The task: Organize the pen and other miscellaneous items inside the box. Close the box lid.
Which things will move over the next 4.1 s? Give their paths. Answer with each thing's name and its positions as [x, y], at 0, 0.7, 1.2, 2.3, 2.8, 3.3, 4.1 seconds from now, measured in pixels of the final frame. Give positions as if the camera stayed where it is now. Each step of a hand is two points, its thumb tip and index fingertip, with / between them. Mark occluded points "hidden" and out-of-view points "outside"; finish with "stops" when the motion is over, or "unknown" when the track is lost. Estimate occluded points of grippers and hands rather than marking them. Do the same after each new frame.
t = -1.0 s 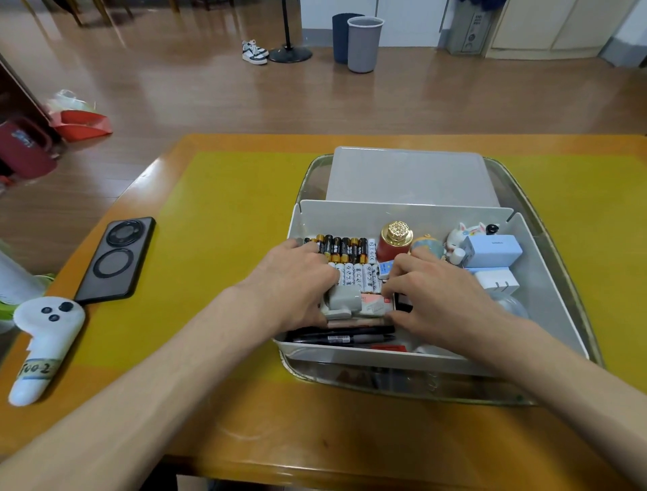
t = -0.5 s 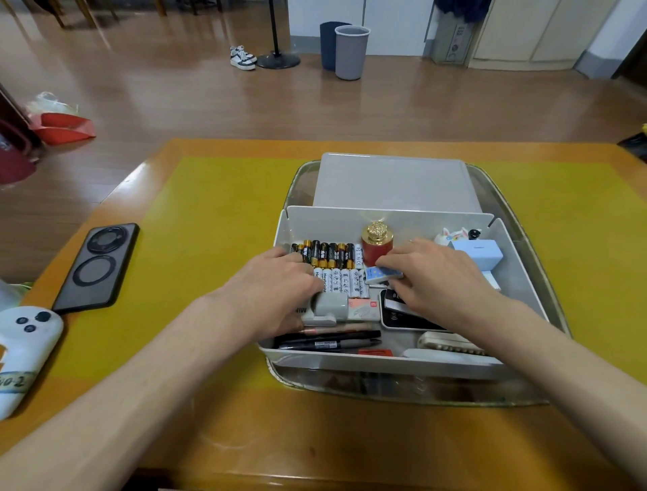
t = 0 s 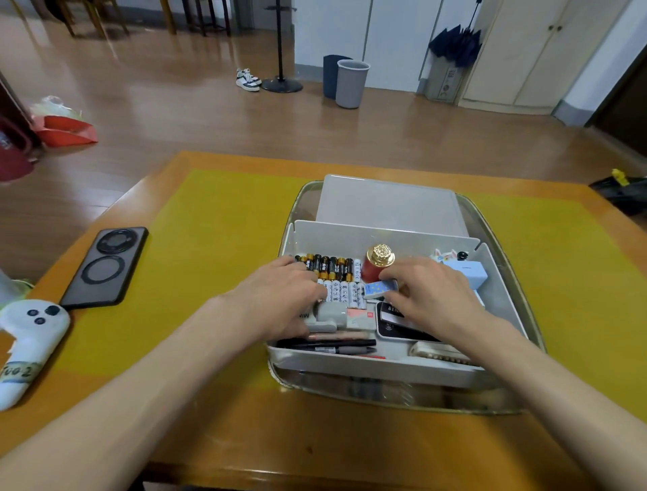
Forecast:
gray rectangular box lid: [390, 208] [390, 208] [390, 208] [394, 191] [417, 149] [412, 234] [398, 292]
left hand: [316, 325]/[320, 302] [195, 299]/[207, 291] [315, 182]/[317, 180] [329, 182]/[320, 180] [315, 126]/[307, 130] [287, 202]/[274, 212] [274, 265]/[280, 272]
right hand: [390, 288]/[381, 283] [354, 291]/[344, 285] [460, 198]/[456, 187] [455, 204]/[463, 198] [510, 152]/[506, 145] [522, 234]/[524, 224] [507, 291]/[501, 281]

